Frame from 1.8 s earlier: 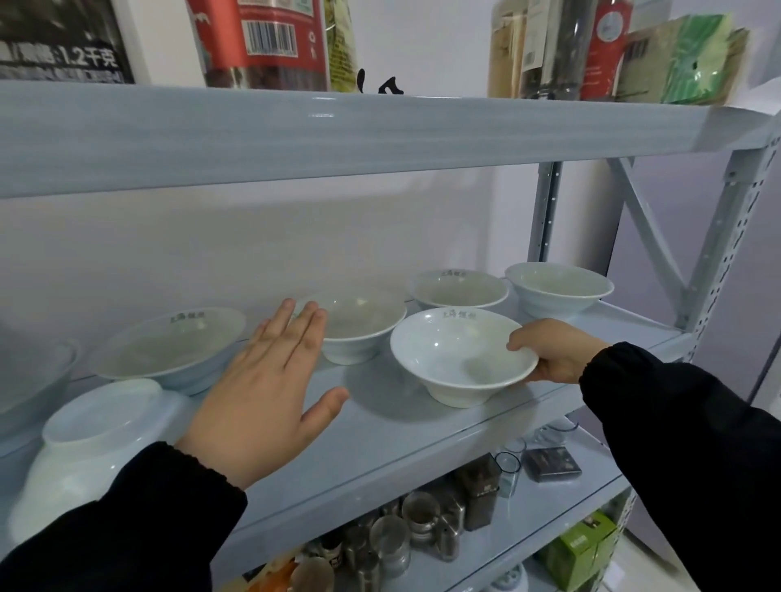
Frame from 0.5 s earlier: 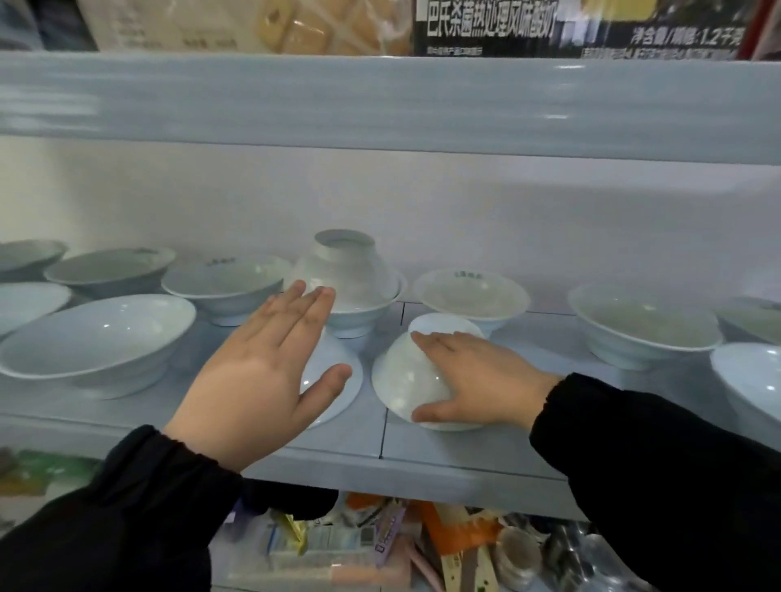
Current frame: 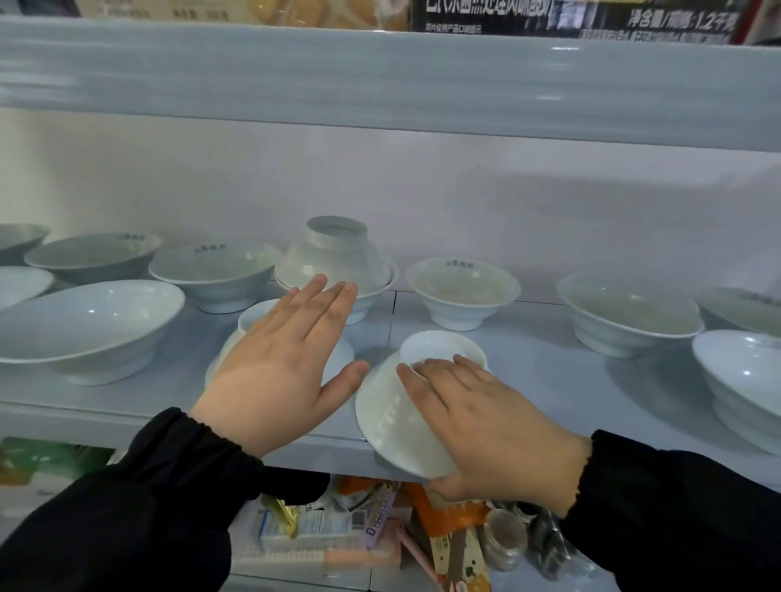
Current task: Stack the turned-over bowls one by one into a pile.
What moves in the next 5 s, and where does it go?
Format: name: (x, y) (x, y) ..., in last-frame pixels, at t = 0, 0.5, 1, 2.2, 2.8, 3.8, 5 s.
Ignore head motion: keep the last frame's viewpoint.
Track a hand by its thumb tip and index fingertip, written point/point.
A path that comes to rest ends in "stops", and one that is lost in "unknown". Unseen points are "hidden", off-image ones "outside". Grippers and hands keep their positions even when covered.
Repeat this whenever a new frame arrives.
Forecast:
white ceramic bowl: (421, 403) (518, 326) (564, 357) (566, 350) stops
white ceramic bowl: (262, 344) (262, 344) (262, 344) (250, 361) (244, 366) (397, 353) (380, 352)
white ceramic bowl: (336, 256) (336, 256) (336, 256) (336, 256) (336, 256) (336, 256) (349, 267)
left hand: (361, 358)/(342, 290) (395, 348)/(374, 283) (450, 357)/(429, 286) (167, 376)/(156, 302) (150, 373)/(154, 308) (287, 331)/(291, 276) (308, 305)/(335, 228)
right hand: (428, 489)/(407, 371) (570, 282)/(541, 279) (635, 344)/(605, 331) (236, 413)/(245, 313) (255, 432)/(239, 338) (454, 373)/(453, 375) (364, 302)/(366, 253)

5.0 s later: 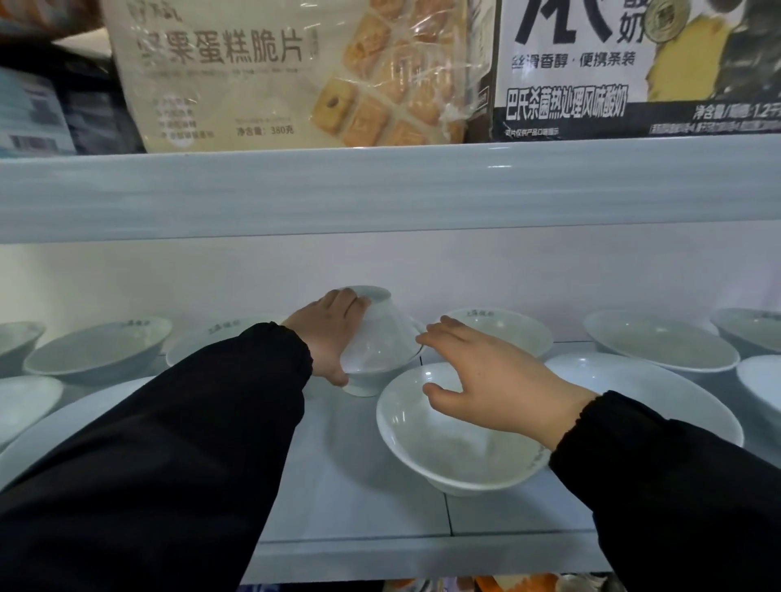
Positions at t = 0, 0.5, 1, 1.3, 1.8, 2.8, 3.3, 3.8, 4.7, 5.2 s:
white ceramic bowl: (763, 385) (763, 385) (763, 385) (763, 385) (763, 385) (763, 385) (763, 385) outside outside outside
white ceramic bowl: (458, 433) (458, 433) (458, 433) (458, 433) (458, 433) (475, 416) (433, 406) (433, 406) (433, 406) hidden
white ceramic bowl: (372, 330) (306, 268) (291, 386) (302, 407) (308, 419) (327, 400) (327, 400) hidden hidden hidden
left hand: (348, 381)/(366, 298) (319, 317)/(272, 265) (223, 414)/(239, 403) (241, 451)/(255, 432) (246, 471)/(261, 467) (273, 496)/(291, 442) unknown
right hand: (424, 379)/(414, 325) (425, 373)/(417, 309) (398, 372)/(388, 309) (382, 472)/(370, 374) (394, 495)/(392, 393) (436, 484)/(416, 459) unknown

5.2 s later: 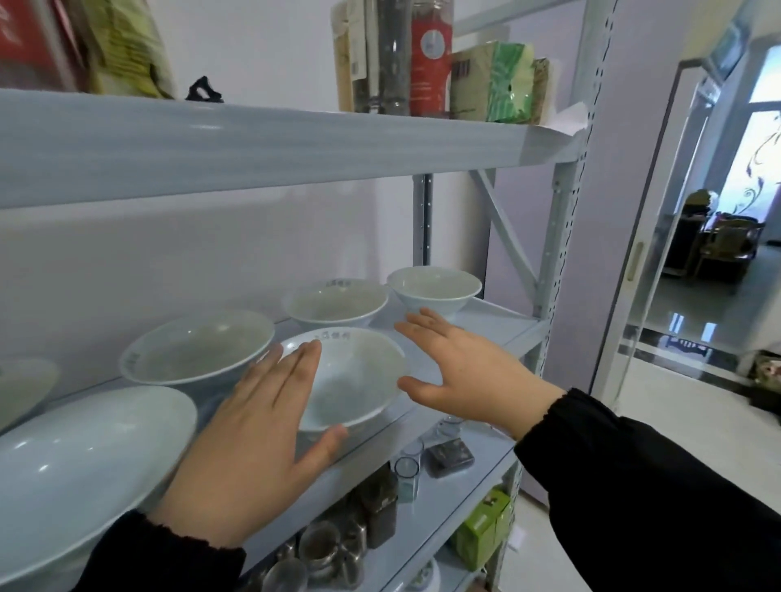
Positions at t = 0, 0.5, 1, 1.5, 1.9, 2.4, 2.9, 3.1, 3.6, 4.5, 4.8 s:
white ceramic bowl: (434, 290) (434, 290) (434, 290) (419, 268) (408, 252) (324, 288) (321, 298) (322, 295) (366, 285) stops
white ceramic bowl: (336, 304) (336, 304) (336, 304) (336, 304) (336, 304) (336, 304) (330, 325) (329, 325) (376, 314) (389, 309) (389, 309)

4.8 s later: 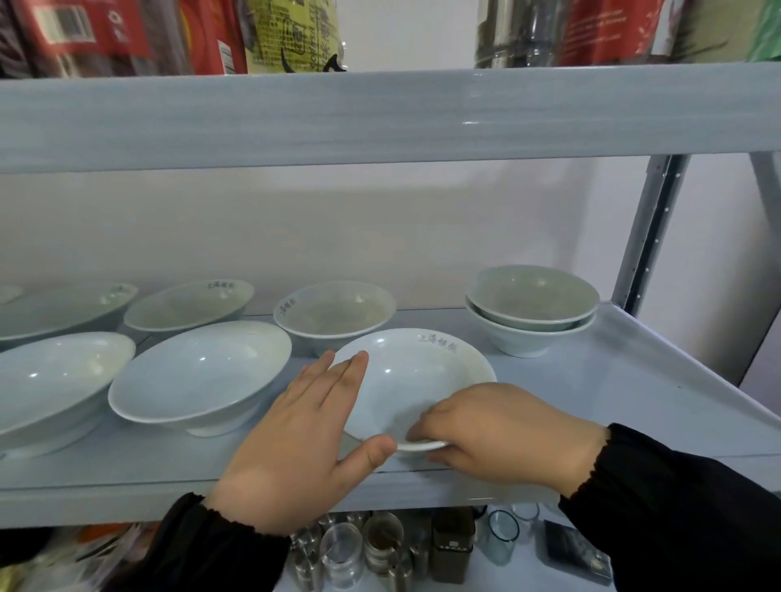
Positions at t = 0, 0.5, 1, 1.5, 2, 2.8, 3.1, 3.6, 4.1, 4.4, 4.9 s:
white ceramic bowl: (412, 386) (416, 348) (361, 263) (331, 303) (331, 300) (330, 300) (324, 300) (332, 300) stops
white ceramic bowl: (59, 388) (59, 388) (59, 388) (59, 388) (59, 388) (59, 388) (59, 388) (59, 388) (59, 388) (35, 380) (164, 256)
white ceramic bowl: (334, 312) (334, 312) (334, 312) (334, 312) (324, 344) (318, 342) (300, 333) (334, 338) stops
left hand: (387, 439)/(364, 336) (338, 425)/(310, 320) (227, 407)/(196, 306) (178, 417)/(151, 324) (187, 430)/(161, 333) (107, 447)/(96, 341) (10, 438)/(26, 333) outside outside/(45, 377) outside/(26, 372) (117, 336)/(151, 291)
right hand: (422, 446)/(404, 432) (434, 397)/(423, 395) (365, 300)/(371, 304) (337, 324)/(349, 330) (340, 346)/(342, 346) (314, 358)/(342, 348) (276, 348)/(319, 339) (69, 410)/(124, 357) (78, 444)/(114, 391) (84, 438)/(121, 384) (233, 400)/(249, 353)

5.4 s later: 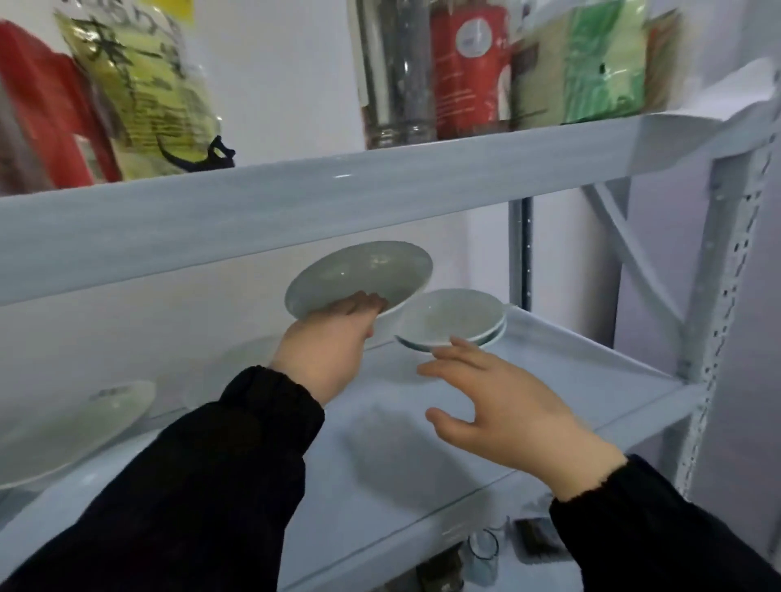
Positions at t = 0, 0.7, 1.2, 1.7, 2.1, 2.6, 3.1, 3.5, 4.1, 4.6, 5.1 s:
white ceramic bowl: (67, 500) (67, 500) (67, 500) (67, 500) (67, 500) (67, 500) (138, 506) (72, 466) (235, 326) (257, 360) (258, 361)
white ceramic bowl: (360, 287) (444, 306) stops
left hand: (353, 330)/(383, 296) (452, 326)/(466, 308) (464, 328)/(454, 299) (311, 384)/(270, 321) (40, 519)/outside outside/(58, 508) outside/(102, 558) (8, 582)/(41, 508) (225, 393)/(244, 355) (261, 402)/(263, 412) (205, 466)/(202, 423)
right hand: (434, 413)/(414, 364) (515, 399)/(493, 364) (483, 395)/(466, 364) (351, 432)/(333, 398) (187, 522)/(170, 475) outside/(84, 527) outside/(100, 517) (175, 540)/(190, 422) (351, 481)/(336, 391) (385, 469)/(371, 391) (318, 496)/(297, 418)

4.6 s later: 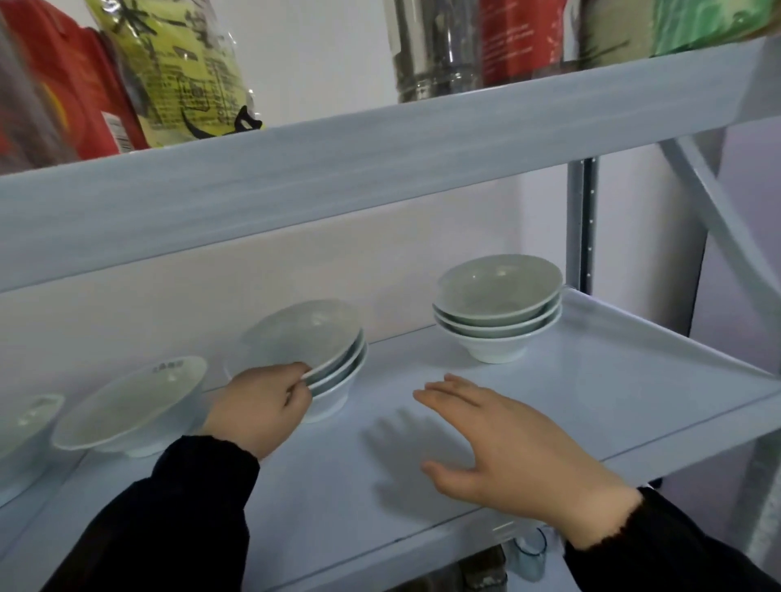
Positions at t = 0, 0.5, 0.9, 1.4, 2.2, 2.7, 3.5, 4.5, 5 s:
white ceramic bowl: (132, 409) (132, 409) (132, 409) (132, 409) (143, 405) outside outside (95, 409) (73, 427)
white ceramic bowl: (24, 442) (24, 442) (24, 442) (24, 442) (24, 442) (24, 442) outside (99, 455) (73, 476)
left hand: (297, 385)/(300, 395) (241, 447)/(240, 404) outside/(37, 565) outside outside outside outside outside outside
right hand: (422, 464)/(409, 380) (351, 488)/(332, 404) (136, 546)/(141, 479) outside/(12, 479) (112, 446)/(127, 450) outside outside (132, 448)/(123, 459) (81, 483)/(85, 418)

